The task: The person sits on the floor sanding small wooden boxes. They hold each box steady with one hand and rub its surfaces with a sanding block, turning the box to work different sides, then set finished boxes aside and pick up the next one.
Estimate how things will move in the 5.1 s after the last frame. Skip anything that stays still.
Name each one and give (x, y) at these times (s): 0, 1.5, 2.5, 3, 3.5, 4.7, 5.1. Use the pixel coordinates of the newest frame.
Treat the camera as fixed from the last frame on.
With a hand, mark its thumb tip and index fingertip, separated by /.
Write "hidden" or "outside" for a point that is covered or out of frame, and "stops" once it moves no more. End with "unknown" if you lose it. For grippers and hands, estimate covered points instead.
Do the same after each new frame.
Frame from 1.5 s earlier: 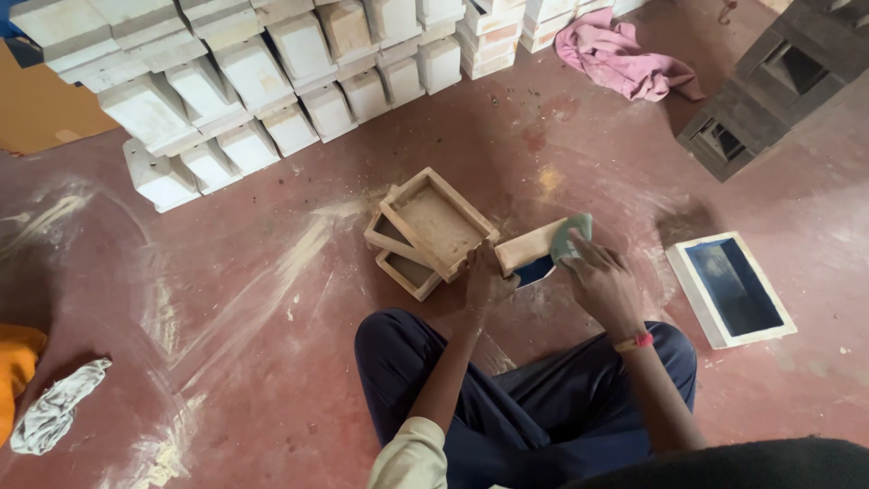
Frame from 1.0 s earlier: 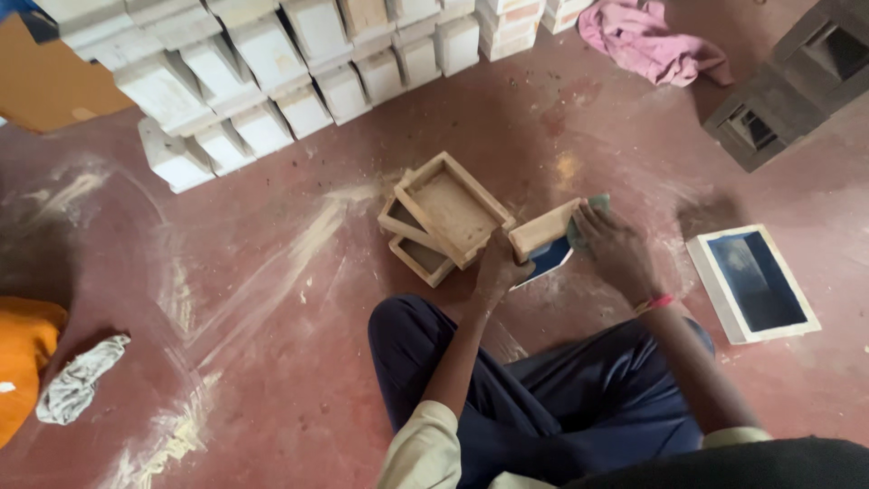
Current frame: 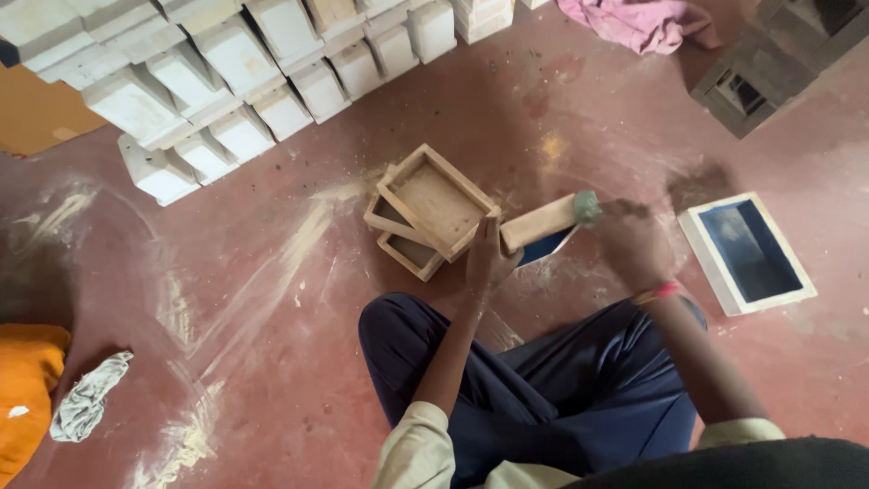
green sanding disc: (587, 206) (618, 256) (557, 267) (612, 257) hidden (592, 246) (606, 218)
blue-lined wooden box: (542, 231) (525, 263) (550, 282) (550, 286) (557, 245) (764, 284) (764, 284)
left hand: (518, 245)/(501, 214) (486, 233)/(497, 213) (542, 291)/(523, 241) (535, 290)/(522, 246) (494, 260)/(479, 222) (486, 243)/(480, 218) (451, 218)/(444, 199)
right hand: (597, 221)/(599, 216) (616, 274)/(610, 268) (575, 307)/(557, 281) (584, 282)/(598, 237) (592, 270)/(607, 252) (632, 200)/(574, 213) (625, 221)/(621, 219)

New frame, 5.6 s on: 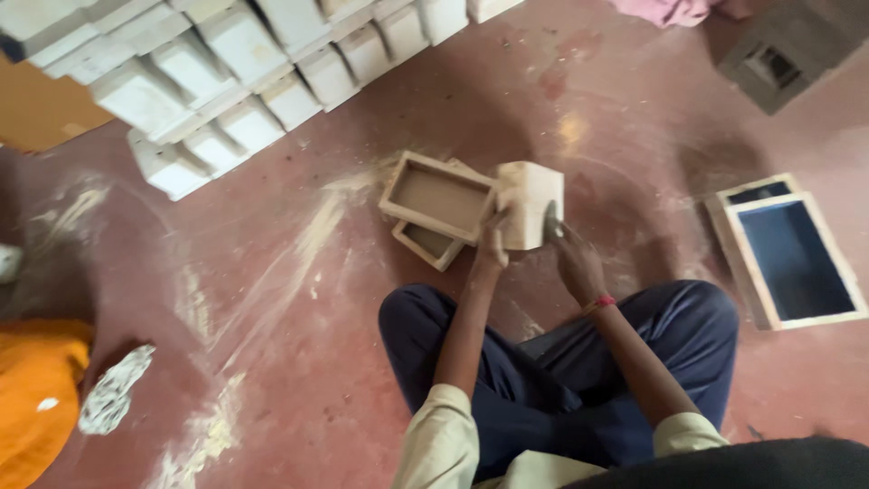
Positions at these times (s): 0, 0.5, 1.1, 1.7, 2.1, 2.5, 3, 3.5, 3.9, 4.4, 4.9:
green sanding disc: (551, 221) (551, 233) (550, 246) (551, 245) (587, 251) (650, 206) (774, 190) (812, 251) (784, 254) (826, 250) (594, 262)
large plain wooden box: (530, 205) (530, 219) (532, 226) (534, 224) (531, 230) (562, 221) (729, 188) (811, 214) (840, 254) (834, 252) (821, 258)
plain wooden box: (439, 198) (439, 198) (439, 198) (439, 198) (439, 198) (439, 198) (439, 198) (468, 198) (465, 197) (490, 194) (559, 229)
left hand: (510, 206)/(511, 178) (498, 196)/(508, 196) (489, 204)/(502, 208) (494, 204)/(504, 219) (515, 208)/(508, 225) (496, 211)/(505, 206) (519, 230)/(509, 218) (501, 240)/(482, 232) (491, 238)/(477, 214) (473, 202)/(467, 196) (506, 213)/(517, 210)
right hand: (559, 243)/(553, 209) (577, 232)/(588, 187) (558, 263)/(548, 247) (568, 264)/(551, 230) (583, 262)/(578, 242) (621, 229)/(608, 210) (711, 225)/(761, 199) (785, 269)/(835, 240) (784, 268)/(810, 246) (791, 264)/(826, 255) (591, 275)/(601, 244)

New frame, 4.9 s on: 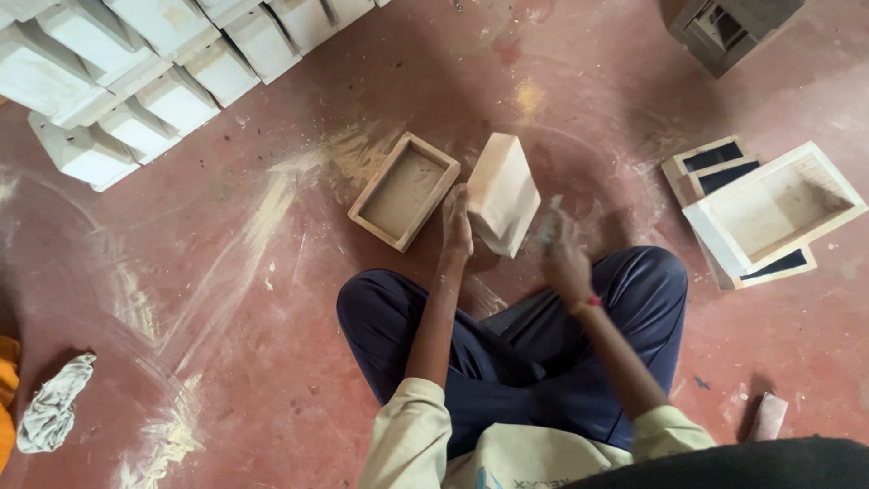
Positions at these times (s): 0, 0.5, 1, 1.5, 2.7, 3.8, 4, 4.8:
green sanding disc: (551, 227) (517, 246) (586, 199) (535, 209) (580, 193) (553, 194) (582, 187) (574, 206)
plain wooden box: (502, 194) (500, 194) (500, 195) (505, 209) (514, 220) (508, 209) stops
left hand: (461, 181)/(472, 177) (457, 194)/(469, 194) (470, 186)/(475, 185) (500, 197)/(505, 196) (496, 213)/(501, 215) (487, 202)/(492, 202) (481, 200)/(489, 204) (467, 191)/(470, 199)
right hand: (548, 240)/(558, 208) (520, 272)/(518, 242) (566, 207)/(604, 168) (529, 236)/(530, 192) (570, 230)/(587, 188) (558, 228)/(539, 191) (573, 209)/(584, 157) (574, 229)/(570, 189)

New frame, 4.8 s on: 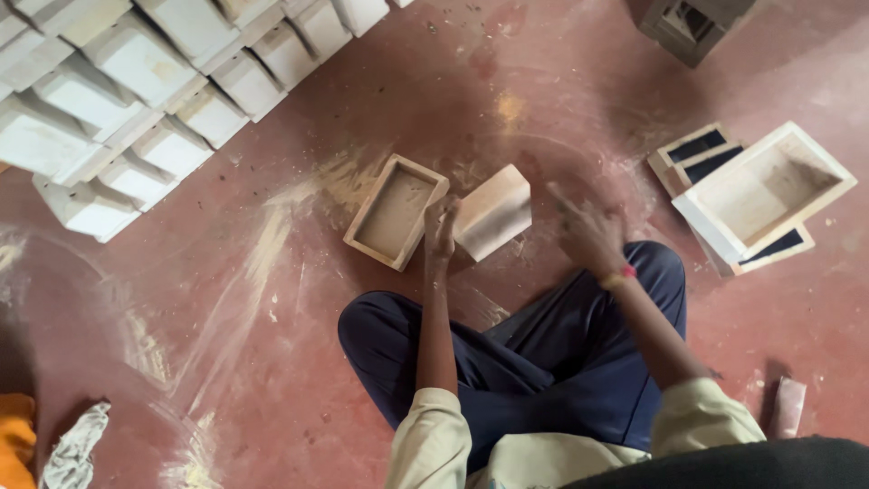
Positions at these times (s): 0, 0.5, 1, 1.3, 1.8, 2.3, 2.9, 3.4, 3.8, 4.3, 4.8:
green sanding disc: (563, 204) (577, 174) (530, 225) (515, 212) (544, 202) (557, 183) (565, 175) (548, 241) (569, 193) (553, 230) (519, 191)
plain wooden box: (490, 212) (478, 225) (473, 231) (468, 233) (476, 236) (485, 235) (495, 231) (496, 230) (497, 231) stops
left hand: (454, 200)/(459, 208) (430, 226)/(431, 209) (416, 238)/(405, 212) (416, 244)/(405, 219) (423, 244)/(415, 221) (441, 233)/(435, 214) (464, 228)/(461, 213) (462, 222)/(460, 209) (466, 225)/(465, 216) (477, 225)/(475, 217) (491, 218)/(490, 214)
right hand: (566, 227)/(558, 187) (558, 206)/(553, 188) (535, 244)/(526, 210) (533, 247)/(522, 221) (544, 235)/(539, 201) (561, 210)/(557, 185) (557, 198)/(555, 196) (549, 251)/(532, 226) (570, 220)/(559, 189) (538, 241)/(537, 213) (515, 246)/(505, 162)

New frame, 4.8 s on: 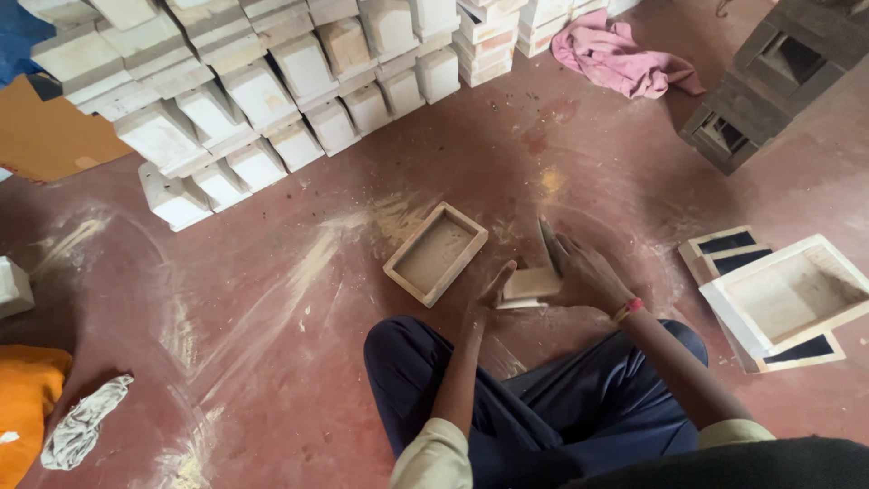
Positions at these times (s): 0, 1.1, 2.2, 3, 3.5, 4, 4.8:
green sanding disc: (550, 249) (759, 290) (507, 270) (550, 239) (505, 250) (522, 251) (532, 278)
plain wooden box: (530, 287) (813, 276) (782, 290) stops
plain wooden box: (436, 254) (438, 253) (498, 250) (509, 270) stops
left hand: (519, 272)/(519, 269) (454, 264)/(457, 265) (476, 229)/(492, 242) (488, 236)/(494, 268) (487, 241)/(479, 275) (478, 247)/(479, 269) (483, 248)/(479, 274)
right hand: (539, 300)/(541, 219) (757, 306)/(788, 273) (493, 269)/(503, 242) (533, 249)/(552, 215) (476, 252)/(505, 241) (502, 234)/(519, 218) (542, 251)/(552, 245)

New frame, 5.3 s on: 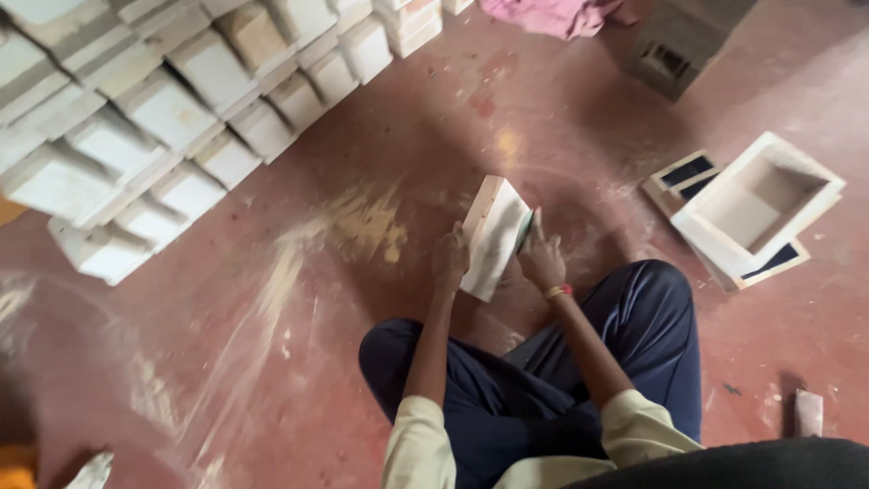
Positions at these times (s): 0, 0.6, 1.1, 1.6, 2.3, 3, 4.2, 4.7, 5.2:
green sanding disc: (525, 231) (499, 205) (558, 173) (520, 176) (519, 194) (502, 181) (517, 196) (516, 194) (525, 194)
plain wooden box: (493, 238) (484, 220) (486, 222) (485, 222) (492, 232) (492, 232) (498, 238) stops
left hand: (460, 215)/(462, 241) (464, 218)/(461, 239) (460, 216)/(460, 238) (462, 211)/(460, 231) (474, 219)/(466, 241) (473, 219)/(469, 242) (487, 226)/(477, 247) (483, 232)/(479, 248) (485, 234)/(481, 249)
right hand: (521, 224)/(531, 200) (501, 206)/(496, 193) (545, 168)/(562, 140) (519, 188)/(516, 163) (518, 182)/(499, 154) (505, 149)/(514, 137) (523, 179)/(533, 154) (525, 174)/(535, 167) (527, 182)/(540, 172)

